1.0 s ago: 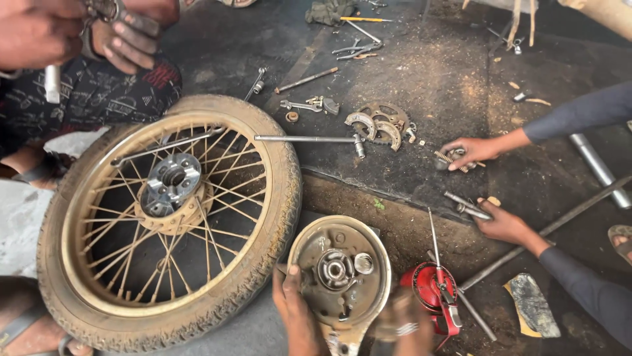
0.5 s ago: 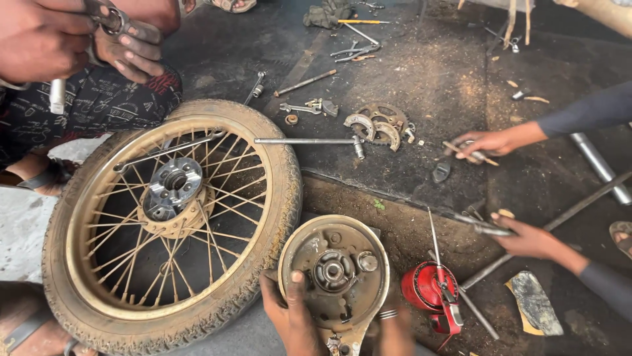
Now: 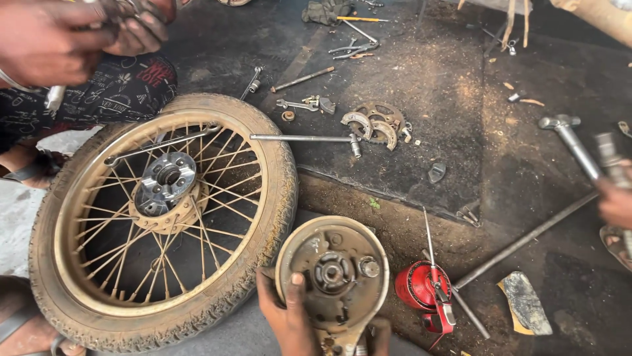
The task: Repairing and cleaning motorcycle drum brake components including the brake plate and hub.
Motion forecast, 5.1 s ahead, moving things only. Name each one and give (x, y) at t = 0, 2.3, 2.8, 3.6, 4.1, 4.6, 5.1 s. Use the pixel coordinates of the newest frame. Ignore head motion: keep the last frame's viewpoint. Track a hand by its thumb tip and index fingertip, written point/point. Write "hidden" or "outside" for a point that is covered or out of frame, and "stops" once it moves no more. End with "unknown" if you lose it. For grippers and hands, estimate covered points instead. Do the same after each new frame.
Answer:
round metal drum brake plate: (333, 274) (363, 295) (361, 300) (360, 291) (389, 301) (348, 295) (352, 296)
left hand: (303, 276)/(291, 269) (322, 289)/(326, 258) (317, 285)/(325, 260) (209, 334)/(251, 337) (216, 342)/(246, 340) (203, 320)/(244, 316) outside/(248, 345)

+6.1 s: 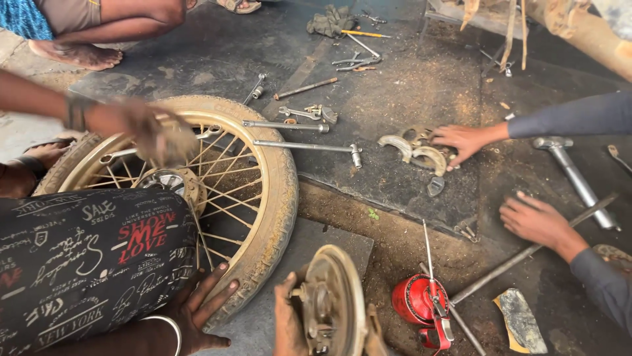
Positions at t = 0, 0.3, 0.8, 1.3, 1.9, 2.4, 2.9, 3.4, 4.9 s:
round metal drum brake plate: (331, 302) (309, 304) (305, 302) (325, 298) (332, 300) (329, 304) (327, 307) (320, 300) (337, 296)
left hand: (200, 355)/(231, 351) (174, 340)/(218, 341) (154, 221)/(172, 218) (275, 272)/(307, 270) (282, 279)/(305, 275) (286, 280)/(312, 278) (283, 280)/(314, 280) (278, 271)/(312, 272) (287, 275)/(290, 271)
right hand: (513, 222)/(504, 208) (521, 184)/(515, 173) (495, 205)/(490, 203) (499, 198)/(489, 193) (547, 197)/(543, 194) (506, 176)/(507, 171) (486, 185)/(482, 184) (469, 186)/(467, 185) (431, 179)/(429, 180)

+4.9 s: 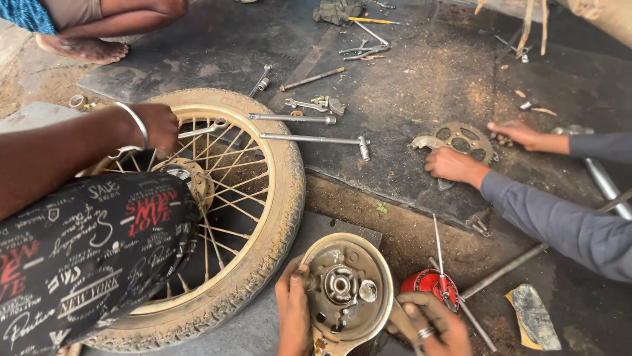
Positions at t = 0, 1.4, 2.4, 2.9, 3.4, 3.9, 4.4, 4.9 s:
round metal drum brake plate: (345, 288) (340, 270) (318, 277) (318, 263) (330, 256) (335, 260) (337, 266) (338, 267)
yellow-backed sandpaper piece: (533, 317) (533, 317) (533, 317) (533, 317) (581, 316) (365, 237) (357, 237) (350, 254)
left hand: (296, 267)/(297, 263) (331, 265)/(309, 248) (313, 269)/(288, 256) (314, 262)/(292, 247) (311, 238)/(304, 234) (316, 246)/(314, 243) (319, 247)/(325, 241) (323, 246)/(325, 235)
right hand: (440, 171)/(438, 172) (352, 315)/(370, 284) (342, 319)/(352, 293) (469, 348)/(482, 334) (586, 190)/(556, 186) (450, 210)/(444, 198) (348, 236)/(343, 233) (341, 242)/(338, 240)

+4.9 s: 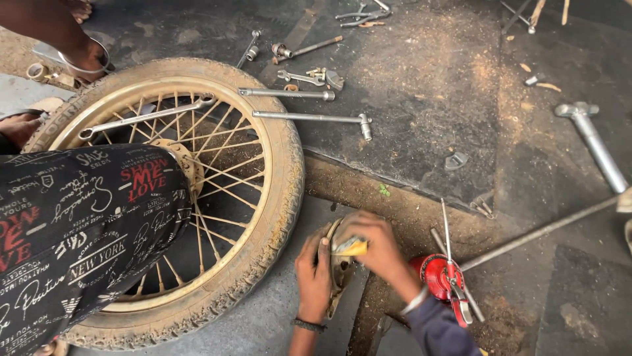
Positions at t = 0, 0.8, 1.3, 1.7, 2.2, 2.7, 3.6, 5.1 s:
round metal drum brake plate: (341, 262) (335, 261) (333, 255) (336, 253) (341, 242) (341, 241) (334, 241) (346, 251)
yellow-backed sandpaper piece: (350, 246) (364, 274) (342, 302) (365, 281) (354, 278) (351, 283) (338, 263) (360, 289)
left hand: (325, 241)/(327, 228) (318, 238)/(323, 223) (301, 233)/(316, 220) (315, 223)/(327, 214) (327, 221)/(332, 213) (328, 221)/(336, 216) (313, 223)/(322, 218) (349, 233)/(346, 218)
right hand: (344, 236)/(342, 234) (372, 266)/(375, 262) (358, 300)/(352, 295) (371, 282)/(377, 263) (354, 275)/(370, 262) (346, 267)/(356, 260) (340, 265)/(350, 247) (370, 302)/(351, 276)

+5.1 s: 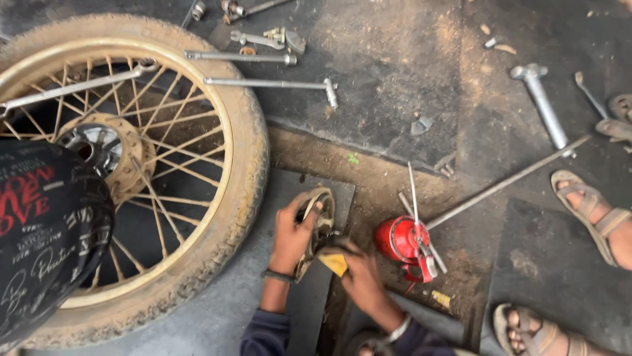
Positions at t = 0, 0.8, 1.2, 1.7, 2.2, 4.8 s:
yellow-backed sandpaper piece: (335, 260) (347, 254) (336, 253) (318, 265) (331, 260) hidden
left hand: (320, 205)/(316, 191) (322, 219)/(321, 200) (320, 223)/(319, 203) (315, 222)/(315, 203) (314, 223)/(313, 203) (322, 218)/(320, 198)
right hand: (346, 272)/(326, 248) (347, 266)/(333, 242) (338, 264)/(334, 248) (328, 273)/(312, 252) (332, 270)/(320, 249) unknown

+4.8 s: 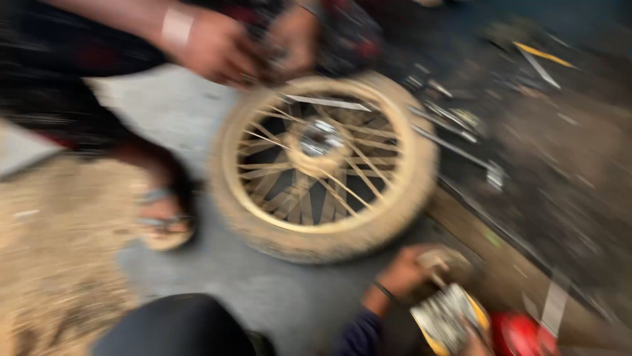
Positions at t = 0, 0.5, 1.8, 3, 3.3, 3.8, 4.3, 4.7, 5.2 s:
round metal drum brake plate: (444, 265) (423, 255) (437, 252) (445, 261) (448, 260) (448, 262) stops
yellow-backed sandpaper piece: hidden (439, 315) (448, 282) (445, 286) (450, 287) (442, 293) (462, 297) (440, 290) (439, 296)
left hand: (442, 268)/(446, 251) (419, 229)/(428, 224) (432, 230)/(446, 228) (453, 244)/(458, 237) (455, 247)/(465, 240) (458, 245)/(467, 241) (454, 244)/(460, 241) (451, 243)/(457, 238) (451, 243)/(456, 239)

